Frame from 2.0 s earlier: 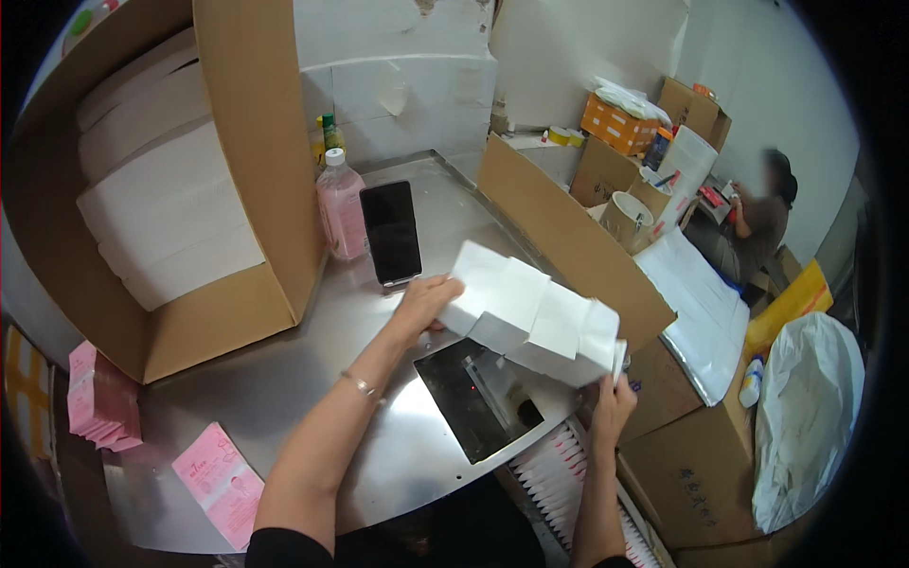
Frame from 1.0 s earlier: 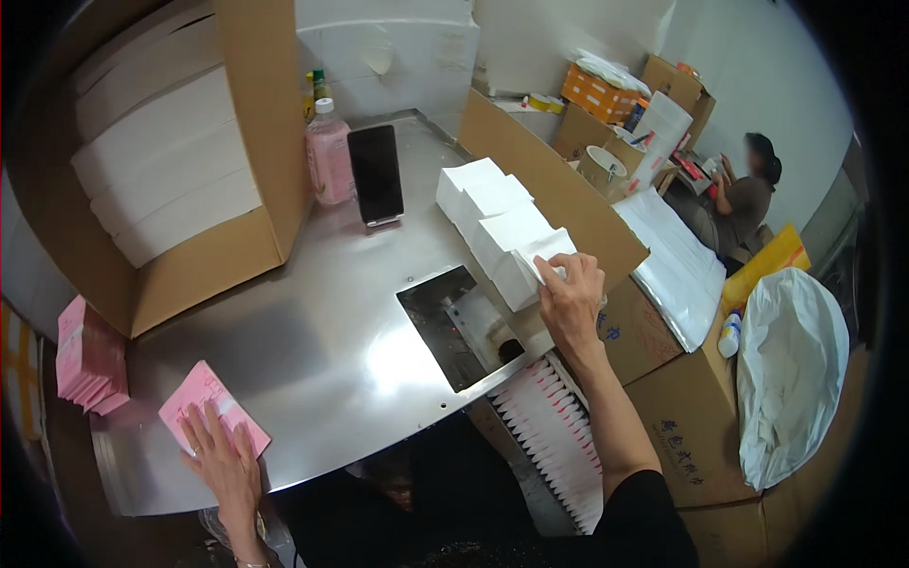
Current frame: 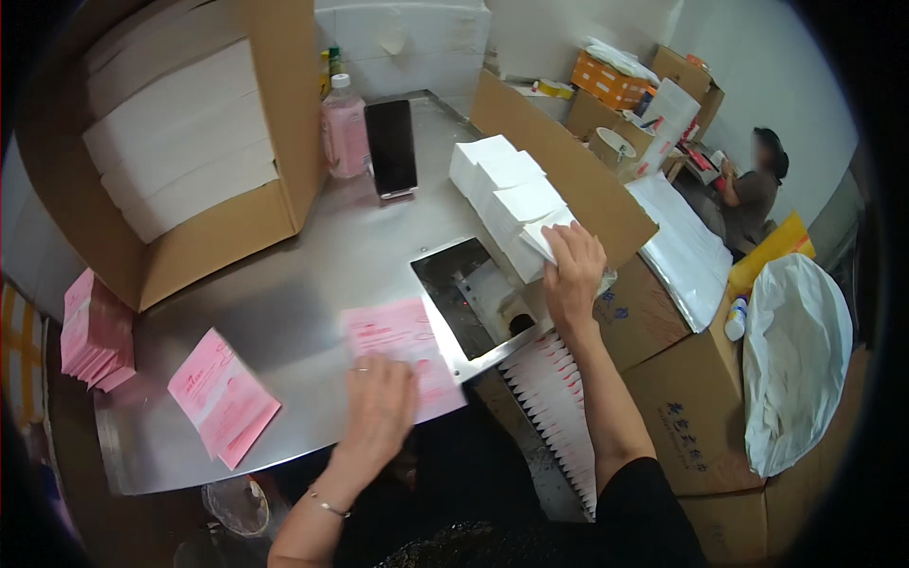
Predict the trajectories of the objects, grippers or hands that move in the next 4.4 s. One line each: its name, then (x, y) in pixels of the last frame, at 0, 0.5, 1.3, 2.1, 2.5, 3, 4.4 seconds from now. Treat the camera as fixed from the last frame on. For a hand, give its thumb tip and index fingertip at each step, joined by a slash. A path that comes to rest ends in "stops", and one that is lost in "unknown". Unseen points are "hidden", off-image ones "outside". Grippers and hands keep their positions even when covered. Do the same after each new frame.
pink tissue wrapper: (401, 361) (383, 347) hidden hidden hidden hidden hidden
pink tissue wrapper: hidden (224, 393) (415, 357) (461, 317) (495, 304) hidden hidden
pink tissue wrapper: hidden hidden (278, 279) (292, 290) (299, 297) (387, 357) hidden
pink tissue wrapper: hidden hidden (223, 396) (223, 396) (223, 396) (223, 396) (399, 359)
left hand: (408, 384)/(402, 376) (407, 387)/(382, 339) (419, 393)/(393, 361) (308, 335)/(304, 299) (317, 333)/(312, 311) (388, 391)/(390, 376) (401, 393)/(390, 361)
right hand: (545, 261)/(539, 236) (413, 362)/(404, 346) (550, 258)/(546, 235) (476, 304)/(476, 302) (541, 251)/(549, 247) (556, 254)/(552, 233) (532, 269)/(533, 240)

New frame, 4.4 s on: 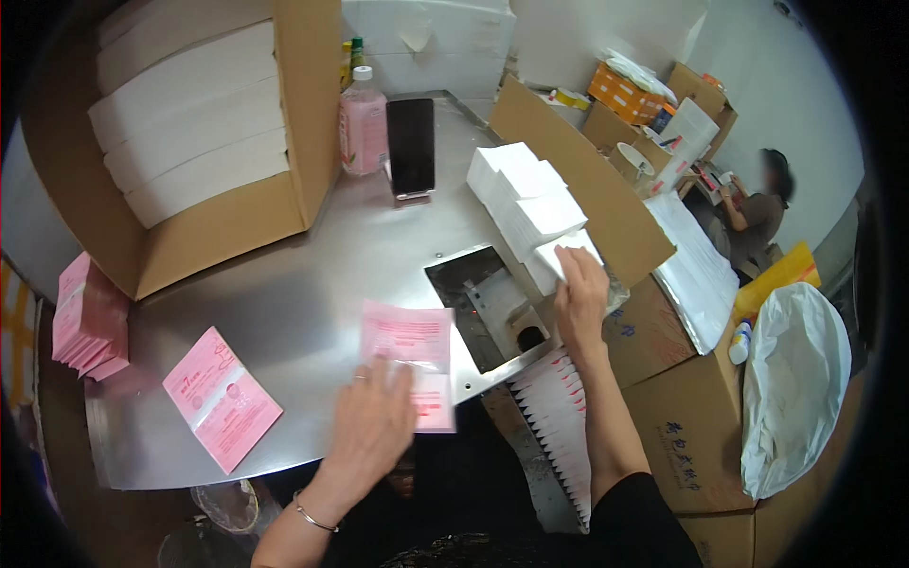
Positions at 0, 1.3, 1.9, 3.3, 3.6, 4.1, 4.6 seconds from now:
pink tissue wrapper: (408, 366) (505, 315) hidden hidden hidden hidden hidden
pink tissue wrapper: (222, 398) (222, 382) (411, 364) hidden hidden hidden hidden
pink tissue wrapper: hidden hidden (219, 392) (392, 368) (432, 320) (503, 315) hidden
pink tissue wrapper: hidden hidden hidden (219, 394) (219, 394) (219, 394) (296, 365)
folded white tissues: hidden (568, 249) (410, 412) hidden hidden hidden hidden
folded white tissues: hidden hidden (568, 262) (410, 408) hidden hidden hidden
left hand: (409, 402)/(399, 369) (228, 414)/(227, 404) (401, 414)/(388, 365) (396, 420)/(389, 367) (386, 424)/(382, 371) (251, 392)/(234, 361) (318, 405)/(314, 384)
right hand: (549, 282)/(553, 254) (561, 266)/(565, 273) (430, 414)/(412, 390) (427, 421)/(407, 396) (438, 319)/(436, 296) (552, 274)/(559, 266) (566, 274)/(565, 257)

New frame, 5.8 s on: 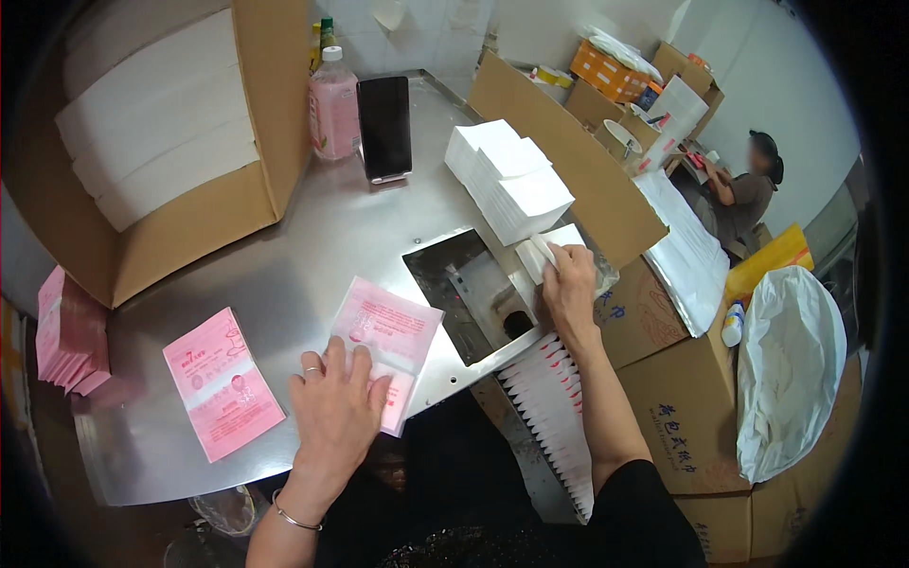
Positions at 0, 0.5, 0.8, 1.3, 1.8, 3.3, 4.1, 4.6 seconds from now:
pink tissue wrapper: (381, 352) (375, 315) (438, 296) (491, 298) hidden hidden hidden hidden
pink tissue wrapper: (223, 383) (223, 383) (223, 383) (219, 379) (384, 358) hidden hidden hidden
pink tissue wrapper: hidden hidden hidden hidden (220, 386) (395, 358) (419, 307) (492, 299)
folded white tissues: hidden hidden hidden (548, 251) (390, 402) hidden hidden hidden
left hand: (384, 389)/(356, 359) (396, 397)/(376, 327) (375, 433)/(374, 393) (217, 413)/(216, 400) (397, 419)/(374, 361) (393, 385)/(376, 358) (353, 410)/(353, 371) (221, 402)/(217, 382)
right hand: (549, 263)/(548, 247) (383, 342)/(371, 316) (452, 310)/(460, 314) (539, 261)/(542, 264) (405, 415)/(389, 389) (548, 264)/(544, 264) (417, 304)/(419, 294) (534, 276)/(545, 276)

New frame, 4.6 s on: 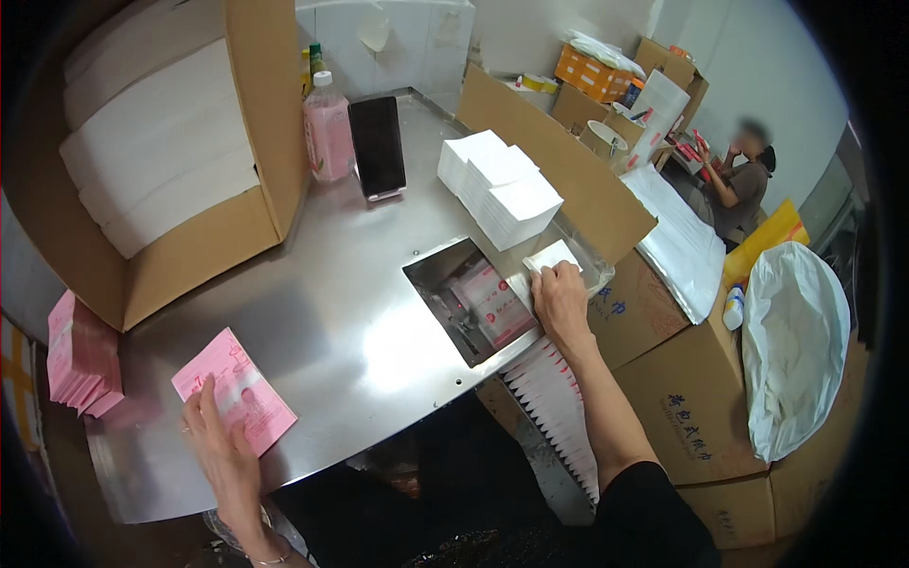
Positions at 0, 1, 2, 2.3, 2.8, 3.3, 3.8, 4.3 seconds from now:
pink tissue wrapper: (234, 393) (380, 359) hidden hidden hidden hidden hidden hidden
pink tissue wrapper: hidden (230, 399) (383, 368) (384, 369) (391, 324) (482, 307) hidden hidden
left hand: (234, 418)/(229, 399) (400, 403)/(365, 354) (411, 404)/(369, 376) (398, 396)/(371, 371) (393, 404)/(385, 360) (360, 413)/(350, 376) (365, 420)/(359, 400) (257, 411)/(249, 403)
right hand: (532, 278)/(543, 277) (388, 381)/(377, 360) (529, 236)/(535, 229) (540, 240)/(540, 227) (395, 344)/(389, 324) (529, 243)/(534, 226) (540, 232)/(543, 230) (546, 237)/(541, 224)

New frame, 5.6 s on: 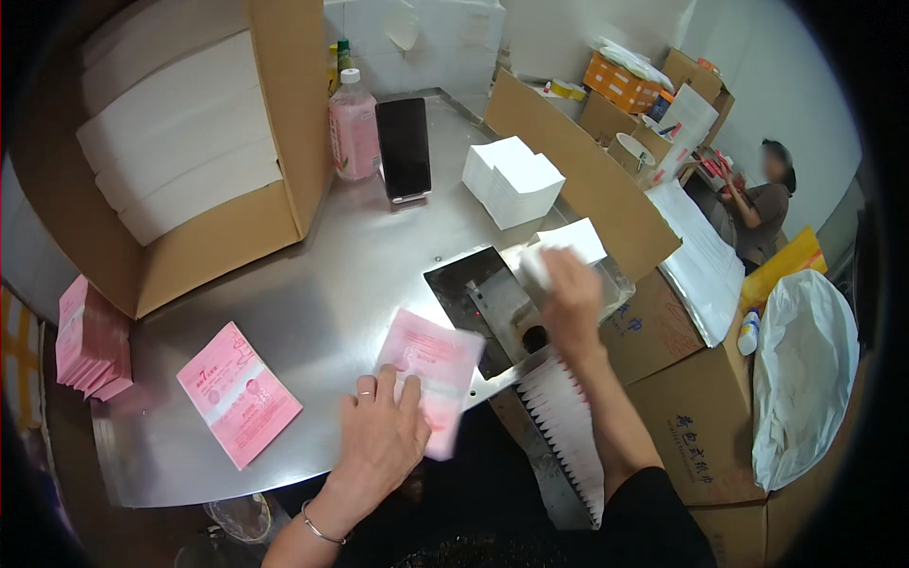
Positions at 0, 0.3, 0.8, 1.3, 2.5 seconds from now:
pink tissue wrapper: (425, 381) (408, 354) (500, 326) (500, 326) hidden
pink tissue wrapper: (239, 393) (239, 393) (239, 393) (405, 378) hidden
pink tissue wrapper: hidden hidden hidden (245, 394) (403, 380)
left hand: (419, 414)/(399, 382) (418, 414)/(408, 355) (257, 433)/(253, 420) (409, 407)/(404, 398) (416, 403)/(407, 396)
right hand: (542, 294)/(539, 266) (409, 371)/(403, 346) (541, 271)/(543, 255) (560, 257)/(566, 248) (564, 251)/(563, 247)

